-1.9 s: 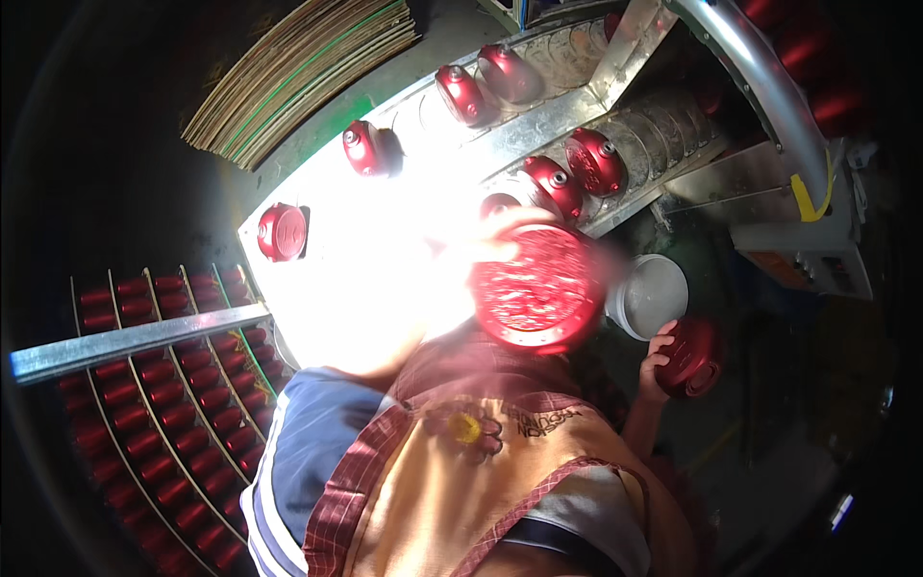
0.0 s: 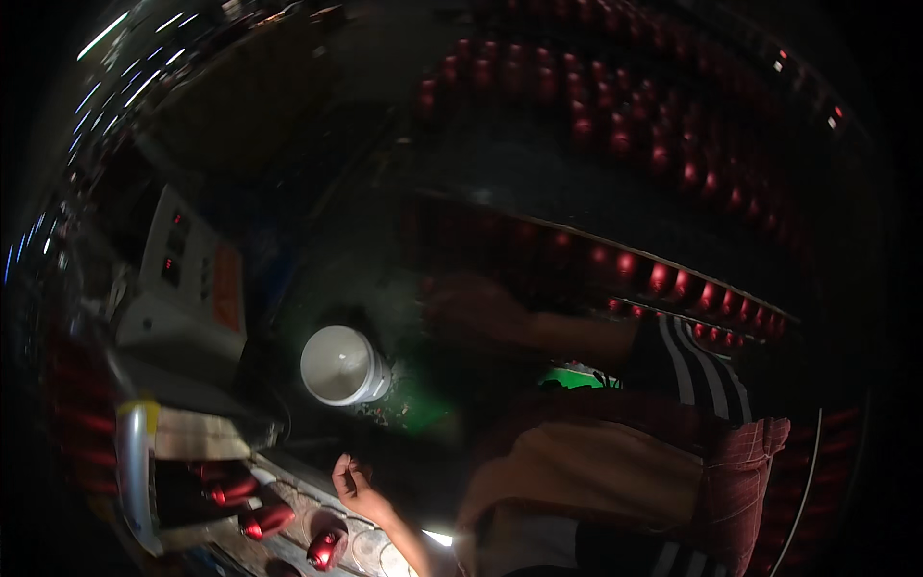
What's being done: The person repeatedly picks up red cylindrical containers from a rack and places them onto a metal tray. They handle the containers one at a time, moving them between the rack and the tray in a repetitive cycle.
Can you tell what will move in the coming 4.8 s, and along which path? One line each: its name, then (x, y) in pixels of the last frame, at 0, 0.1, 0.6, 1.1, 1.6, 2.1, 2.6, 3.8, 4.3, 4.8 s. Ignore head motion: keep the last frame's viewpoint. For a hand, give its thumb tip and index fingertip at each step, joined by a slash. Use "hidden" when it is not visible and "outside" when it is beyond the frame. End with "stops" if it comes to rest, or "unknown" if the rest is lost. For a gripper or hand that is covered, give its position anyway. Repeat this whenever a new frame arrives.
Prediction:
round flat red flask: hidden (591, 121) (589, 100) (495, 164) (270, 312) (236, 331) (252, 388) outside outside outside
round flat red flask: hidden (629, 131) (622, 118) (613, 147) (357, 236) (280, 281) (289, 278) outside outside outside
left hand: (351, 466)/(346, 456) (365, 394)/(361, 384) (591, 125)/(590, 96) (460, 189)/(445, 156) (255, 330)/(275, 305) (246, 347)/(253, 316) (271, 405)/(268, 378) outside outside outside
right hand: (455, 322)/(435, 308) (552, 233)/(543, 214) (597, 131)/(606, 106) (622, 157)/(622, 124) (383, 217)/(355, 224) (295, 274)/(272, 291) (303, 271)/(288, 298) outside outside (365, 558)/(344, 564)

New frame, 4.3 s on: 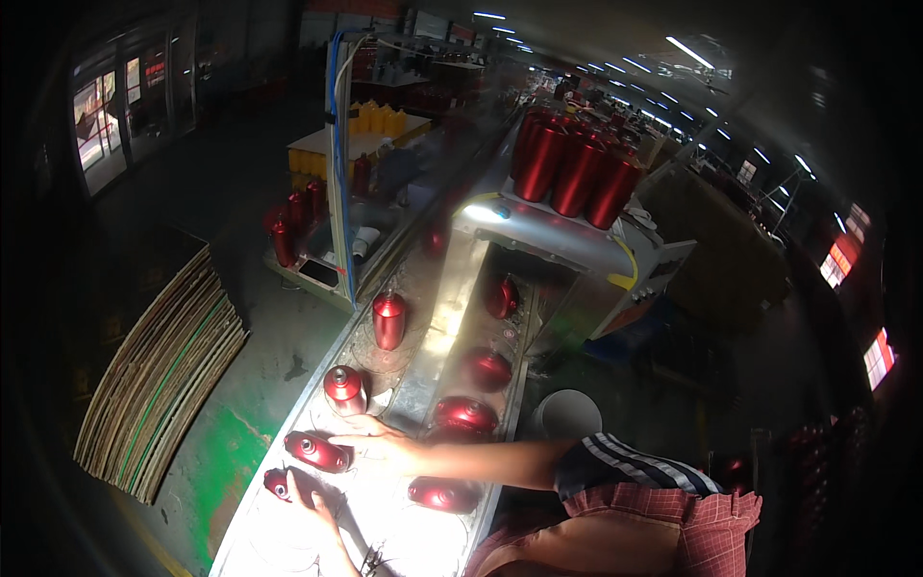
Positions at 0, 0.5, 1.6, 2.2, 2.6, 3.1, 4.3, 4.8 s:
round flat red flask: (280, 485) (312, 561) hidden hidden hidden hidden hidden hidden
tall red cylindrical bottle: hidden hidden hidden hidden hidden hidden (540, 507) (533, 420)
left hand: (320, 495)/(297, 477) (403, 564)/(377, 554) unknown
right hand: (365, 464)/(333, 442) (536, 471)/(528, 450) unknown

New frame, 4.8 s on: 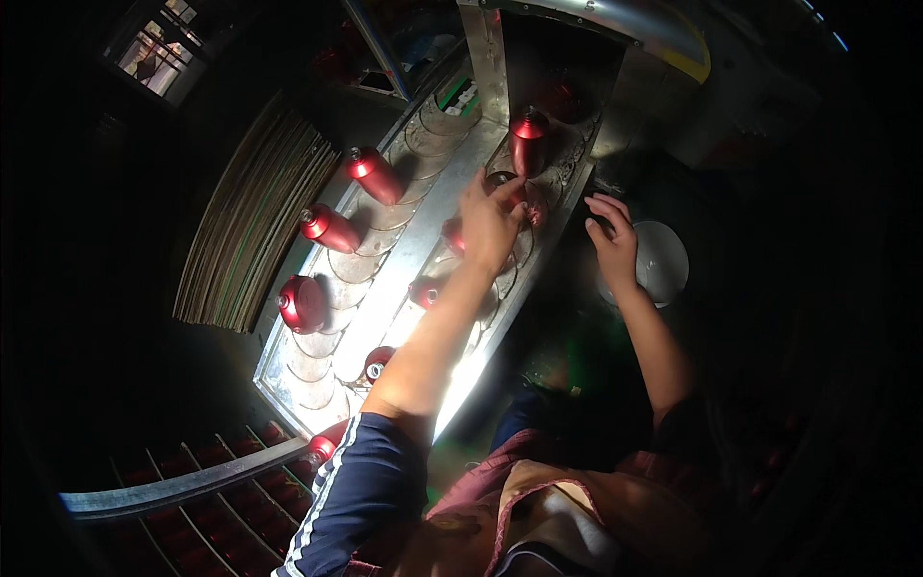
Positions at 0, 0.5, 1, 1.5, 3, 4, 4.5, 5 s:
tall red cylindrical bottle: (515, 202) (438, 416) hidden hidden hidden hidden hidden hidden
tall red cylindrical bottle: hidden hidden hidden hidden (325, 553) (360, 265) (348, 234) (344, 286)
tall red cylindrical bottle: hidden hidden hidden outside (314, 538) (505, 180) (510, 149) (510, 149)
left hand: (521, 216)/(520, 190) (345, 548)/(345, 541) unknown
right hand: (587, 226)/(587, 204) (395, 496)/(384, 495) outside outside (321, 498)/(320, 495) (495, 177)/(486, 151) (583, 269)/(580, 242) (458, 350)/(446, 339)

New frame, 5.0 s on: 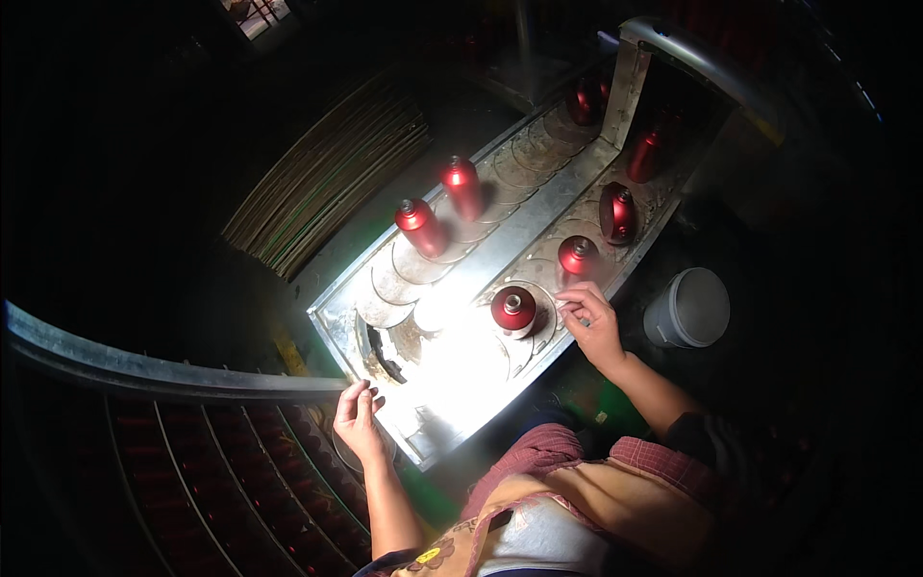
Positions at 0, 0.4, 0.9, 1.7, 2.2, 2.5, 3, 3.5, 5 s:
tall red cylindrical bottle: hidden hidden hidden hidden (283, 542) (275, 507) (288, 526) (376, 492) (540, 283)
tall red cylindrical bottle: hidden hidden (157, 571) (170, 557) (250, 495) (249, 477) (345, 516) (595, 268) (638, 215)
left hand: (362, 393)/(360, 384) outside unknown
right hand: (564, 316)/(559, 302) (319, 549)/(302, 558) unknown

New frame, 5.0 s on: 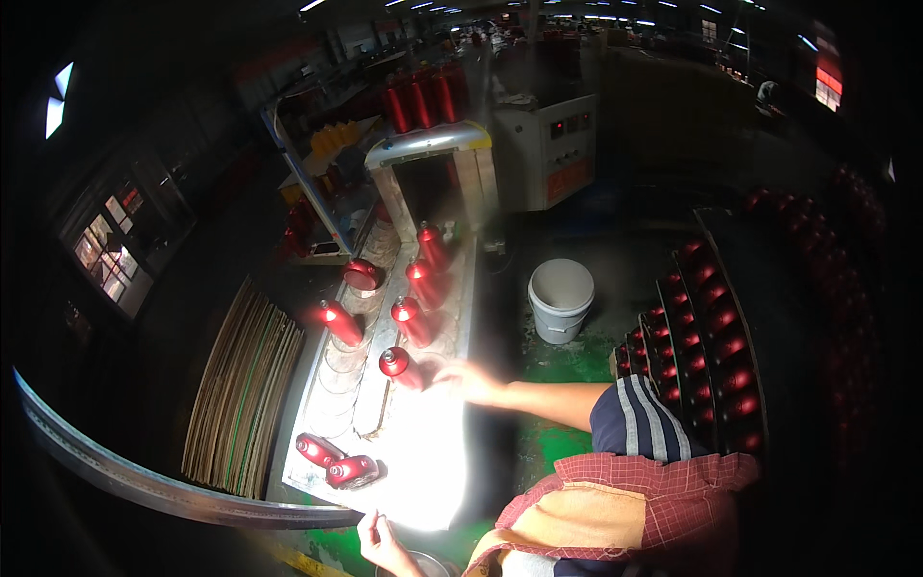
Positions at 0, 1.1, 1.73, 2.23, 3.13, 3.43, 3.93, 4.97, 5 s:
tall red cylindrical bottle: hidden hidden hidden outside outside (395, 406) (435, 285) hidden hidden
tall red cylindrical bottle: hidden hidden hidden outside (446, 433) (430, 285) (432, 260) hidden hidden

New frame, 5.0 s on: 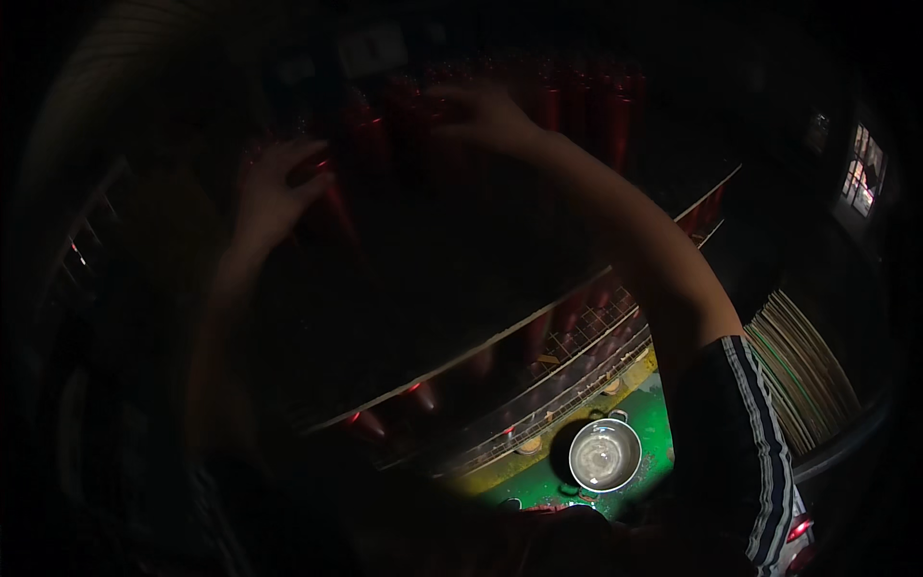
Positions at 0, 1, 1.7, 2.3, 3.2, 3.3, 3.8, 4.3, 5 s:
tall red cylindrical bottle: (323, 199) (585, 401) (574, 367) (791, 502) (792, 502) (792, 502) hidden hidden hidden
tall red cylindrical bottle: (440, 133) (697, 356) (746, 492) hidden hidden hidden hidden hidden hidden
tall red cylindrical bottle: hidden hidden hidden hidden hidden hidden hidden (289, 189) (471, 364)
tall red cylindrical bottle: hidden hidden hidden hidden hidden hidden hidden (407, 137) (629, 268)
left hand: (312, 168)/(307, 136) (589, 360)/(608, 364) (597, 364)/(613, 371) (823, 481)/(827, 467) (784, 529)/(788, 529) (767, 519)/(771, 521) (293, 131)/(290, 115) (295, 169)/(285, 152) (429, 294)/(438, 278)
right hand: (440, 139)/(429, 93) (714, 350)/(698, 344) (769, 486)/(766, 470) unknown

